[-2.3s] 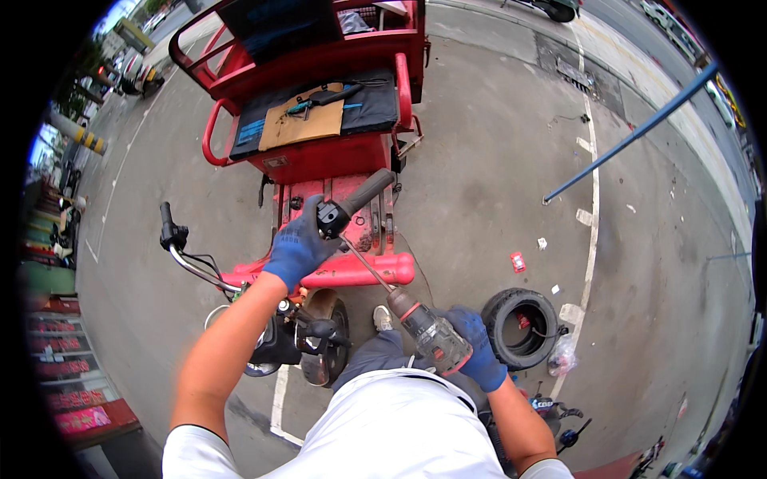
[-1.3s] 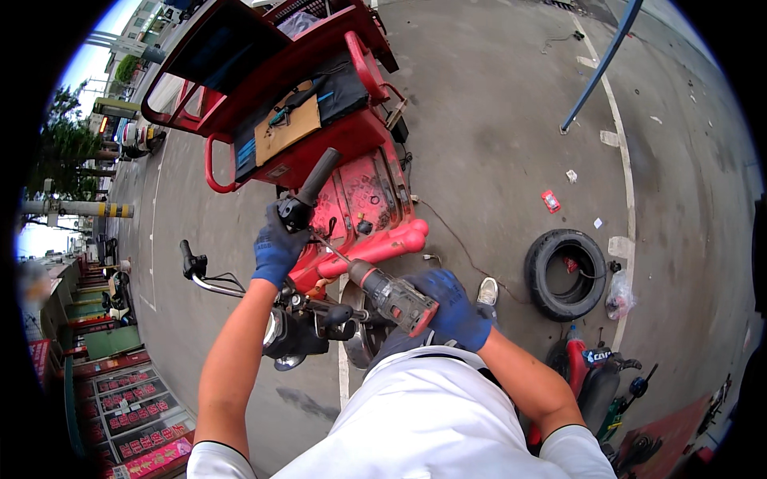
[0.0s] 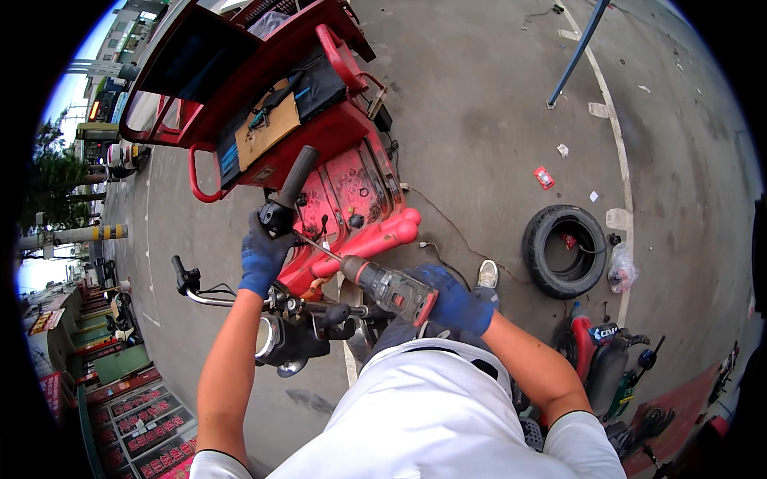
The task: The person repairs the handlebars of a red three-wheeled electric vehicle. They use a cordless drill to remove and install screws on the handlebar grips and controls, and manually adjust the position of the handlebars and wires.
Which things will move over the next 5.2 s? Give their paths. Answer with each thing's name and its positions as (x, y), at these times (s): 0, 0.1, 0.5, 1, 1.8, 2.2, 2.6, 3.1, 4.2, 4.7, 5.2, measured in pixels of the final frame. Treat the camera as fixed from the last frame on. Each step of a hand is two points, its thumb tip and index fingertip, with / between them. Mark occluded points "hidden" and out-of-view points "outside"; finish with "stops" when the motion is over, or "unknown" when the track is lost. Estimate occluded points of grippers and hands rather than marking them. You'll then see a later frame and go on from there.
red and black cordless drill: (397, 291) (397, 292) (393, 297) (396, 292) (396, 288) (473, 210) (404, 127) (318, 122) (285, 89) (312, 83) (294, 91)
chrome handlebar with grips and gauges: (278, 304) (277, 304) (276, 304) (278, 304) (285, 306) (272, 297) (254, 299) (257, 301) (269, 313) (277, 304) (264, 304)
left hand: (295, 235)/(267, 211) (294, 235)/(265, 210) (293, 235)/(263, 210) (293, 237)/(265, 213) (289, 234)/(271, 212) (309, 227)/(287, 206) (334, 283)/(325, 270) (287, 245)/(293, 228) (320, 282)/(313, 248) (318, 273)/(314, 243) (305, 260)/(297, 232)
right hand: (407, 308)/(398, 277) (406, 311)/(397, 280) (402, 313)/(393, 282) (405, 318)/(394, 283) (422, 272)/(405, 254) (495, 237)/(492, 215) (437, 150)/(429, 139) (360, 121)/(349, 125) (309, 86)/(311, 94) (323, 88)/(329, 91) (306, 124)/(307, 122)

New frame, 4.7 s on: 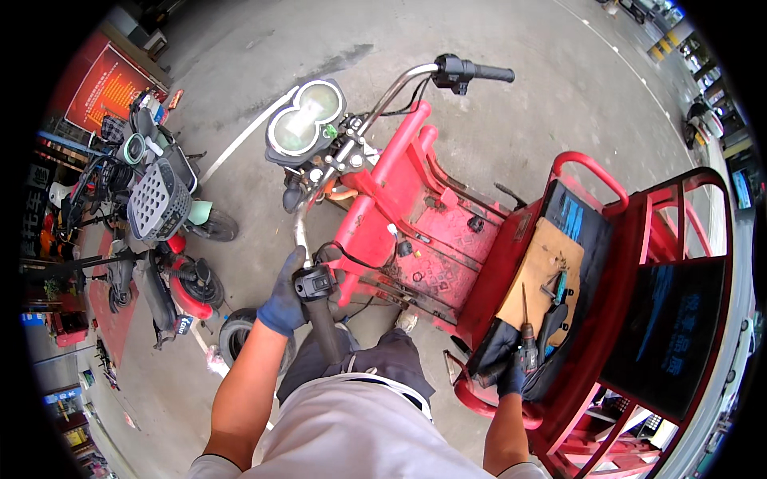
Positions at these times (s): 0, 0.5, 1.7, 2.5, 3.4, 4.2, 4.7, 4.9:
chrome handlebar with grips and gauges: (343, 157) (350, 146) (352, 147) (349, 149) (349, 151) (350, 144) (351, 140) (350, 149)
black cable with white connector: (369, 266) (369, 266) (369, 266) (369, 266) (369, 266) (307, 285) (343, 267) (369, 239)
left hand: (293, 245)/(333, 255) (312, 245)/(349, 256) (286, 262)/(233, 228) (271, 248)/(246, 231) (275, 248)/(251, 225) (257, 252)/(244, 233) (251, 243)/(248, 226) (255, 217)/(273, 226)
right hand: (518, 352)/(516, 348) (502, 315)/(506, 315) (482, 129)/(494, 103) (478, 128)/(491, 106) (478, 124)/(494, 104) (323, 304)/(318, 297) (382, 278)/(378, 272) (412, 218)/(405, 220)

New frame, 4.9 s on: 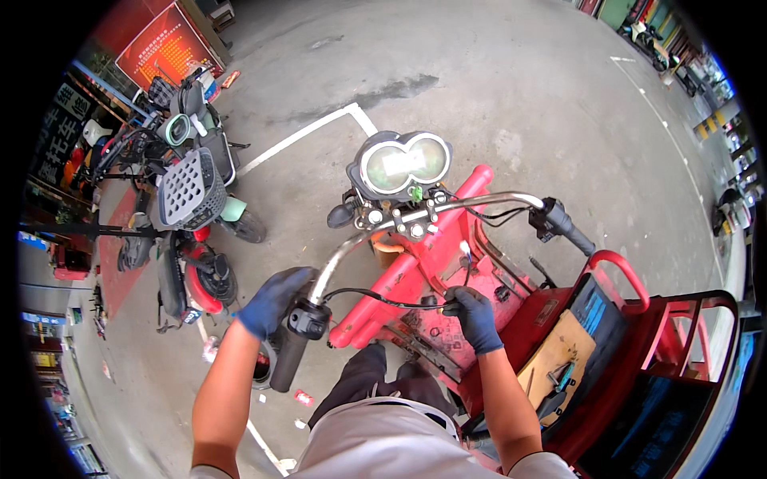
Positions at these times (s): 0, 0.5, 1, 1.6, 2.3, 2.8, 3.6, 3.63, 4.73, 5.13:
chrome handlebar with grips and gauges: (413, 217) (404, 217) (433, 211) (420, 215) (409, 210) (388, 202) (410, 210) (412, 210) (416, 216) (416, 216)
black cable with white connector: (407, 305) (298, 280) (388, 258) (370, 253) (424, 218) (412, 205) hidden hidden (438, 219) (435, 241)
left hand: (305, 271)/(321, 282) (348, 237)/(352, 241) (383, 212)/(389, 202) (377, 217)/(400, 196) (379, 196)/(379, 195) (359, 203)/(361, 198) (380, 222)/(369, 208) (382, 223)/(371, 209) (341, 230)/(336, 220) (328, 223)/(325, 228)
right hand: (455, 296)/(447, 295) (340, 314)/(335, 297) (410, 295)/(411, 289) (394, 244)/(386, 244) (409, 216)/(404, 209) (395, 213)/(387, 210) (389, 235)/(379, 228) (390, 234)/(380, 229) (406, 225)/(404, 222) (420, 250)/(417, 252)

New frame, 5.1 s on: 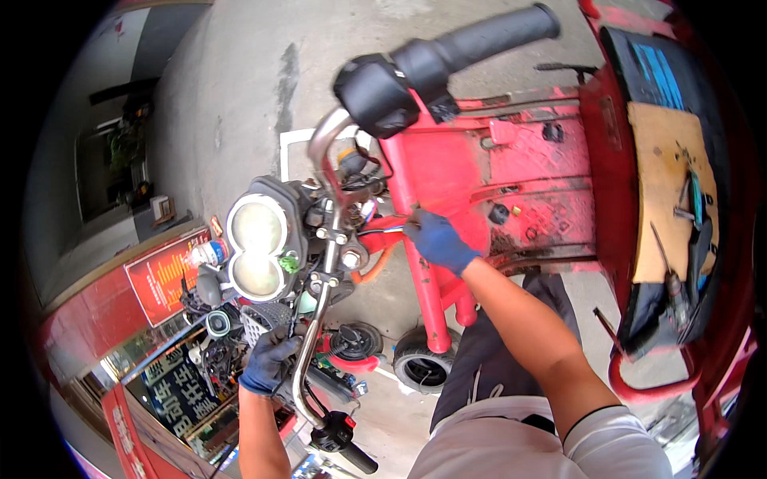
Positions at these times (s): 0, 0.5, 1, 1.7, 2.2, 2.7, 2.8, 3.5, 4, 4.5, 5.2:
black cable with white connector: (386, 230) (351, 243) (345, 233) (385, 255) (399, 242) (381, 241) (381, 239) (382, 233) stops
left hand: (294, 338)/(306, 330) (366, 291)/(370, 284) (357, 241)/(368, 229) (385, 250)/(390, 244) (390, 243)/(394, 239) (383, 249)/(385, 238) (384, 247)/(384, 238) (385, 243)/(385, 236) (385, 236)/(385, 234) stops
right hand: (407, 225)/(411, 222) (361, 237)/(363, 230) (348, 231)/(347, 225) (359, 226)/(358, 217) (381, 218)/(380, 219) (377, 218)/(371, 217) (377, 219)/(370, 217) (379, 219)/(375, 214) (379, 216)/(378, 214) (380, 217)/(374, 215) (376, 218)/(371, 211)

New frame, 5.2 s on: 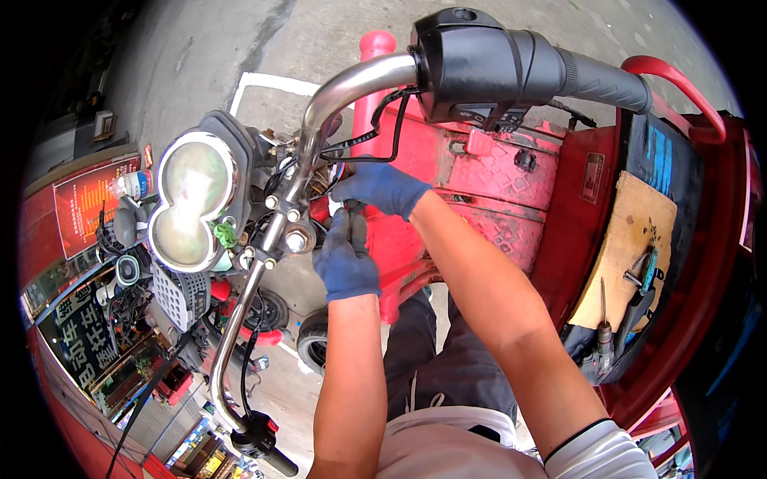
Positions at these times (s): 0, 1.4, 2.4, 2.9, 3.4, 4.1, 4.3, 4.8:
left hand: (337, 215)/(334, 213) (332, 210)/(334, 205) (324, 206)/(337, 195) (325, 209)/(341, 200) (318, 213)/(333, 195) (308, 202)/(328, 184) (306, 199)/(327, 181) (375, 309)/(369, 290)
right hand: (333, 193)/(328, 182) (325, 199)/(320, 188) (341, 183)/(331, 181) (335, 199)/(327, 187) (332, 213)/(328, 188) (326, 206)/(331, 191) (326, 200)/(334, 190) (338, 202)/(339, 206)

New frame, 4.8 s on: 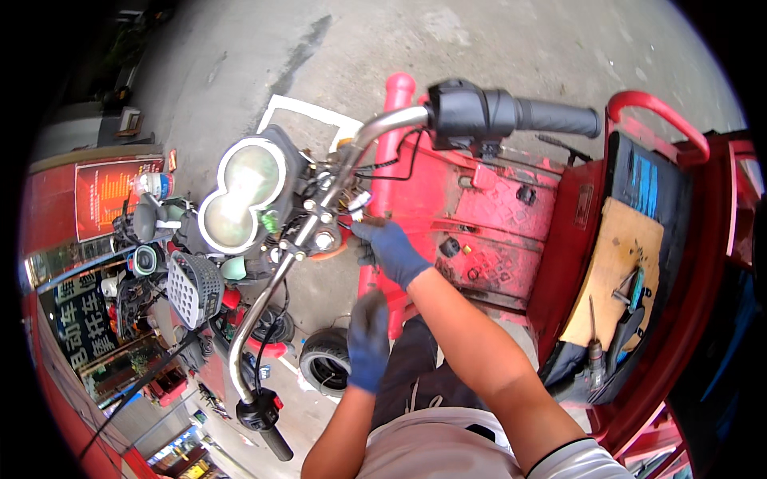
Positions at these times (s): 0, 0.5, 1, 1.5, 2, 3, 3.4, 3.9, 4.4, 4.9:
chrome handlebar with grips and gauges: (306, 231) (306, 231) (245, 300) (237, 306) (233, 304) (318, 235) (320, 236) (296, 236) (346, 240) (353, 245)
black cable with white connector: (348, 218) (274, 326) stops
left hand: (382, 310)/(378, 295) (234, 416)/(216, 399) (254, 387)/(276, 365) (321, 350)/(329, 351) (314, 373)/(316, 373) (267, 288)/(270, 290) (259, 263)/(263, 265) (257, 246)/(259, 249) (252, 209)/(251, 211) (251, 208)/(248, 210)
right hand: (357, 218)/(357, 223) (362, 218)/(362, 221) (297, 406)/(293, 378) (278, 397)/(275, 395) (282, 398)/(271, 400) (313, 410)/(341, 415) (321, 406)/(351, 419) (304, 403)/(326, 436) (329, 414)/(353, 442) (320, 420)/(363, 430)

